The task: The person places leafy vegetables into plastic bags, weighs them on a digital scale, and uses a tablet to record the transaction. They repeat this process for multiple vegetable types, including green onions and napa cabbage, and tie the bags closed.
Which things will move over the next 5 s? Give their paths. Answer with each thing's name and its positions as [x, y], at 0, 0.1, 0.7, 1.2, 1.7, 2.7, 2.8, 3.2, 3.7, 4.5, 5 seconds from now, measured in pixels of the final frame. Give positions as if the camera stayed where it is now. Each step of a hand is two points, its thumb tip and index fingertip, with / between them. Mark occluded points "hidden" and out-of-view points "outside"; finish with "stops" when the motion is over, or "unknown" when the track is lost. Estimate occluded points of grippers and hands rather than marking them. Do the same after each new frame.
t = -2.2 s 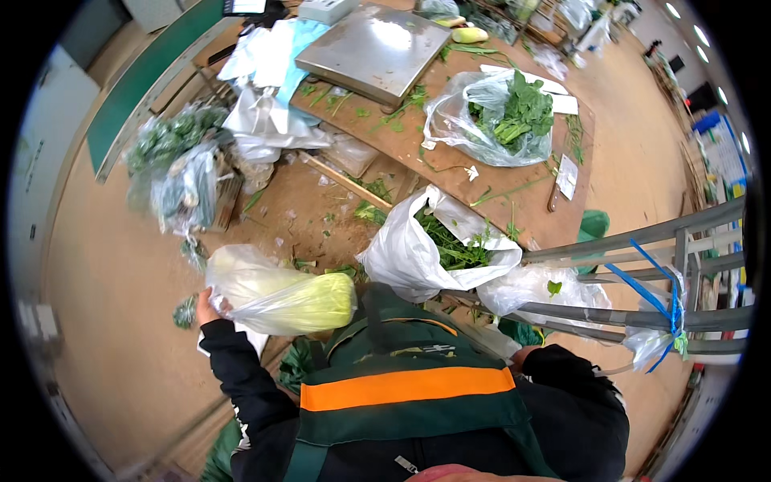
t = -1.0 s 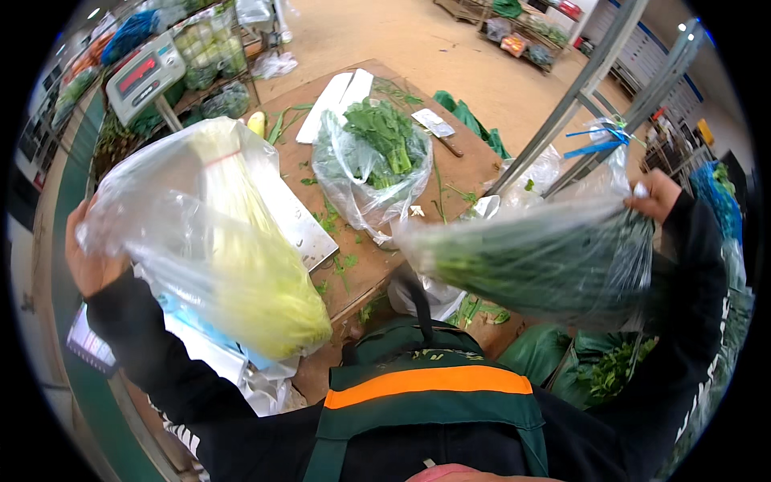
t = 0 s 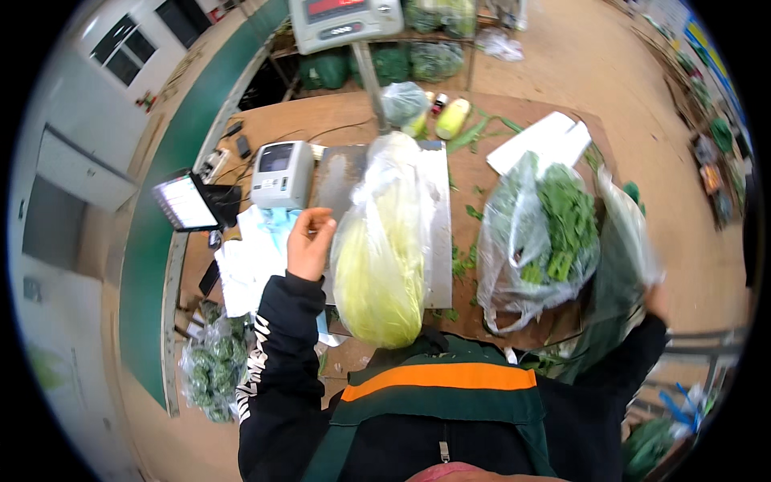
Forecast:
clear bag of pale yellow chives: [383, 247] [383, 247] [397, 240] [402, 214] [402, 214] [402, 214] [402, 214] [402, 214] [394, 234] [400, 276] [404, 266]
clear bag of green onions: [620, 271] [617, 256] [622, 265] stops
clear bag of leafy greens: [538, 241] [538, 241] [538, 241] [538, 234] [529, 238] [573, 175] [577, 172] [575, 164] [578, 175] stops
left hand: [338, 219]/[335, 209] [343, 223]/[335, 210] [389, 191]/[391, 187] [447, 276]/[451, 245] [513, 256]/[481, 218] [565, 194]/[564, 194] [574, 195]/[569, 195] [556, 224]/[559, 204] [399, 231]/[376, 200] [431, 260]/[441, 258] [416, 246]/[422, 234]
right hand: [649, 288]/[658, 285] [617, 301]/[623, 305] [428, 196]/[430, 167] [553, 270]/[568, 263] [570, 264]/[574, 268] [610, 178]/[607, 185] [609, 185]/[607, 191] [593, 182]/[605, 177] [404, 216]/[410, 207] [478, 241]/[469, 246] [468, 248]/[468, 233]

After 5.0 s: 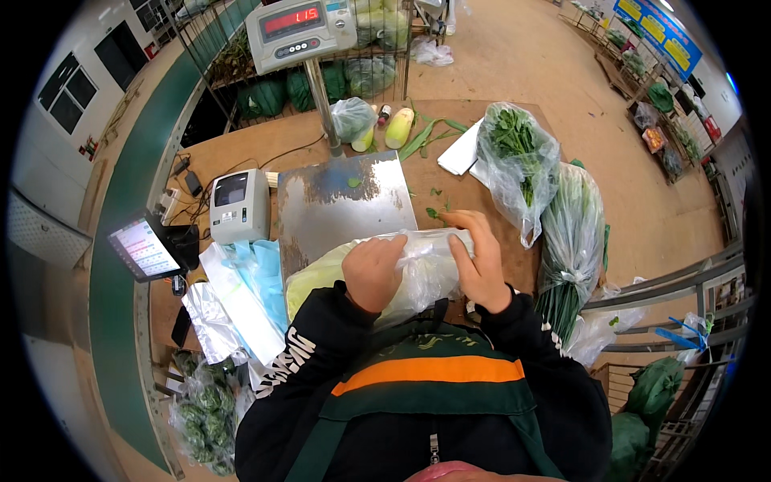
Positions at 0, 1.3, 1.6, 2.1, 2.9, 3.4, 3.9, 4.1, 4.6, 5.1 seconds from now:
clear bag of pale yellow chives: [385, 277] [411, 252] [541, 214] [523, 259] [497, 264] [493, 247] [492, 256] stops
red rubber band: [367, 175] [367, 175] [367, 175] [367, 175] [367, 175] [510, 306] stops
left hand: [395, 254]/[400, 240] [290, 166]/[307, 183] [520, 58]/[529, 82] [508, 318]/[509, 305] [516, 219]/[509, 194] [489, 331]/[491, 315] [483, 347]/[491, 336] [486, 357]/[494, 351] [492, 314]/[492, 308] [498, 314]/[495, 311]
right hand: [449, 242]/[446, 229] [565, 223]/[555, 231] [653, 291]/[657, 282] [570, 323]/[565, 325] [504, 338]/[522, 326] [512, 324]/[520, 315] [512, 346]/[522, 326] [495, 320]/[517, 303] [508, 316]/[512, 303] [508, 317]/[511, 305]

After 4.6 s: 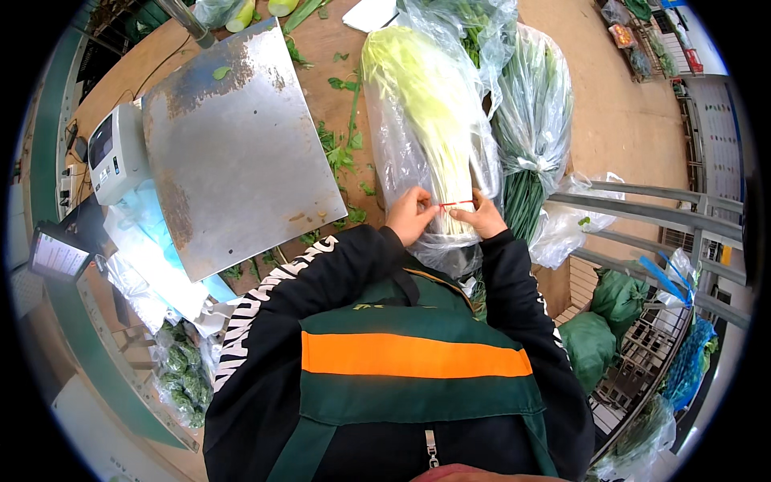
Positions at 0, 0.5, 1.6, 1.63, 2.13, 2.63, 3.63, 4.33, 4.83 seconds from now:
clear bag of pale yellow chives: [431, 130] [425, 131] [373, 134] [372, 134] [412, 125] [401, 132] stops
clear bag of green onions: [532, 130] [532, 130] [527, 129] [523, 124] [534, 106] [509, 112] [518, 141] stops
cleaver with wooden handle: hidden hidden hidden hidden [558, 137] [558, 137] [548, 225] [461, 215] [459, 216]
red rubber band: [454, 204] [451, 205] [440, 208] [440, 208] [440, 208] [440, 208] [440, 208] [413, 206] [415, 207]
left hand: [432, 210]/[431, 201] [439, 212]/[435, 206] [373, 207]/[365, 207] [371, 207]/[364, 207] [445, 155]/[447, 146] [503, 128]/[510, 122] [513, 146]/[528, 132] [398, 209]/[389, 211] [404, 213]/[402, 220]
right hand: [453, 213]/[457, 193] [453, 213]/[456, 194] [555, 162]/[557, 172] [553, 158]/[554, 171] [508, 115]/[519, 109] [533, 149]/[535, 142] [515, 267]/[520, 268] [450, 269]/[447, 278] [448, 273]/[445, 281]

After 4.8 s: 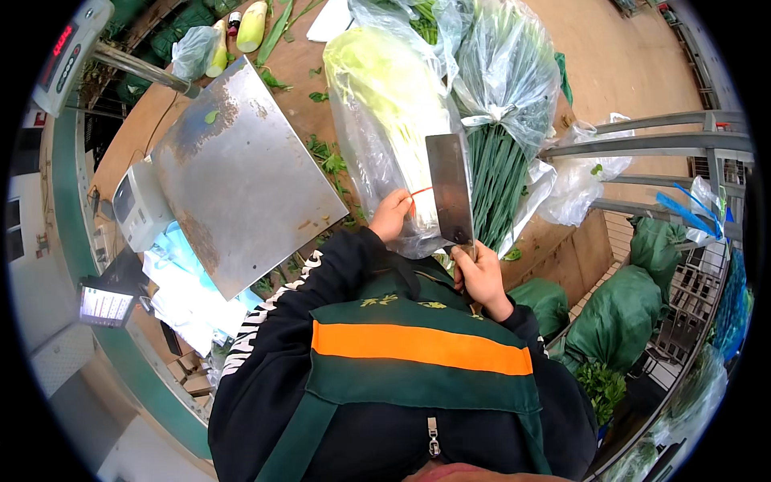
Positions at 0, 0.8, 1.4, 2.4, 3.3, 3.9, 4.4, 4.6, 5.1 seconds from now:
cleaver with wooden handle: [449, 190] [433, 210] [434, 214] hidden hidden hidden hidden hidden hidden
red rubber band: [420, 192] [430, 196] [430, 205] hidden hidden hidden hidden hidden hidden
empty translucent plastic bag: hidden hidden hidden hidden [254, 312] [249, 319] [256, 322] [281, 357] [230, 359]
left hand: [410, 199]/[410, 207] [416, 204]/[416, 207] [419, 211]/[420, 214] [336, 365]/[343, 366] [267, 321]/[265, 323] [254, 329]/[255, 330] [274, 354]/[276, 349] [305, 394]/[307, 398] [240, 377]/[240, 378]
right hand: [455, 249]/[454, 257] [441, 258]/[453, 265] [444, 263]/[454, 266] [414, 112]/[417, 104] [230, 309]/[221, 296] [234, 286]/[220, 273] [186, 299]/[180, 287] [160, 302]/[153, 292] [150, 341]/[145, 337]

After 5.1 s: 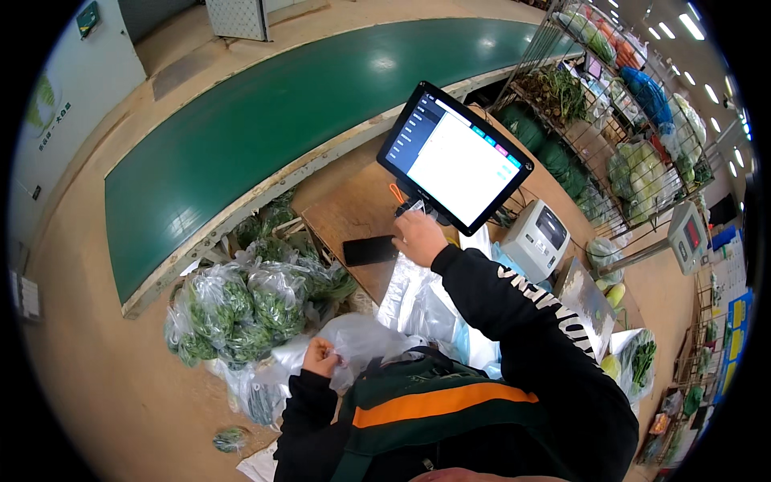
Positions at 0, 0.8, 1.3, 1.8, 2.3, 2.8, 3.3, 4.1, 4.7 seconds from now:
empty translucent plastic bag: [359, 343] [264, 303] [335, 294] [351, 321] [356, 313] [310, 321] [332, 286] [319, 320] [357, 294]
left hand: [331, 355]/[328, 355] [227, 347]/[246, 335] [305, 331]/[307, 329] [364, 395]/[372, 373] [248, 382]/[235, 370] [215, 354]/[218, 349] [232, 339]/[229, 330] [282, 353]/[270, 346] [263, 353]/[259, 347]
right hand: [400, 237]/[404, 228] [383, 206]/[393, 191] [409, 276]/[410, 267] [352, 318]/[345, 279] [453, 232]/[455, 232] [388, 307]/[391, 258] [385, 279]/[370, 271] [354, 290]/[347, 233] [430, 249]/[429, 244]

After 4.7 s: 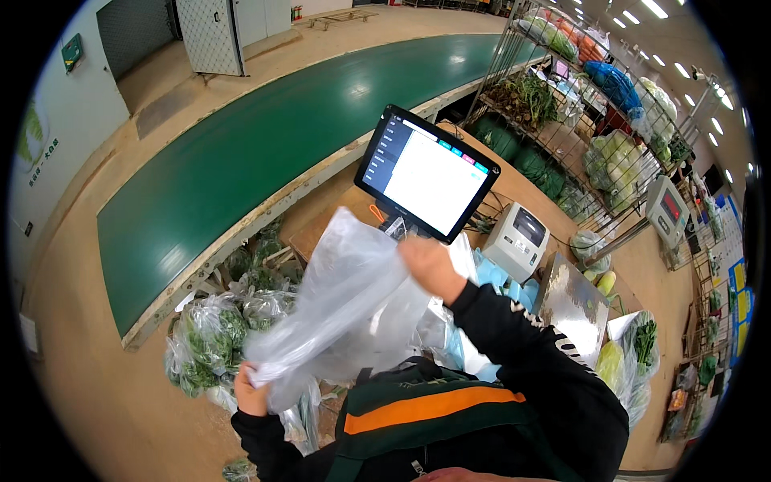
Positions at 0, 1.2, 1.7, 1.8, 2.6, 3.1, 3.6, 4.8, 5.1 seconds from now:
empty translucent plastic bag: [343, 307] [327, 394] [335, 389] [335, 388] [335, 392] [304, 373] [319, 344] [310, 338] [441, 290]
left hand: [262, 375]/[257, 368] [324, 446]/[313, 451] [333, 414]/[324, 419] [333, 413]/[325, 418] [334, 416]/[330, 424] [321, 383]/[322, 387] [223, 409]/[217, 407] [214, 386]/[213, 375] [227, 271]/[241, 263]
right hand: [406, 258]/[404, 253] [442, 263]/[439, 255] [456, 229]/[458, 211] [463, 218]/[465, 199] [451, 241]/[449, 217] [341, 368]/[326, 351] [397, 308]/[388, 285] [371, 305]/[363, 288] [582, 292]/[592, 284]

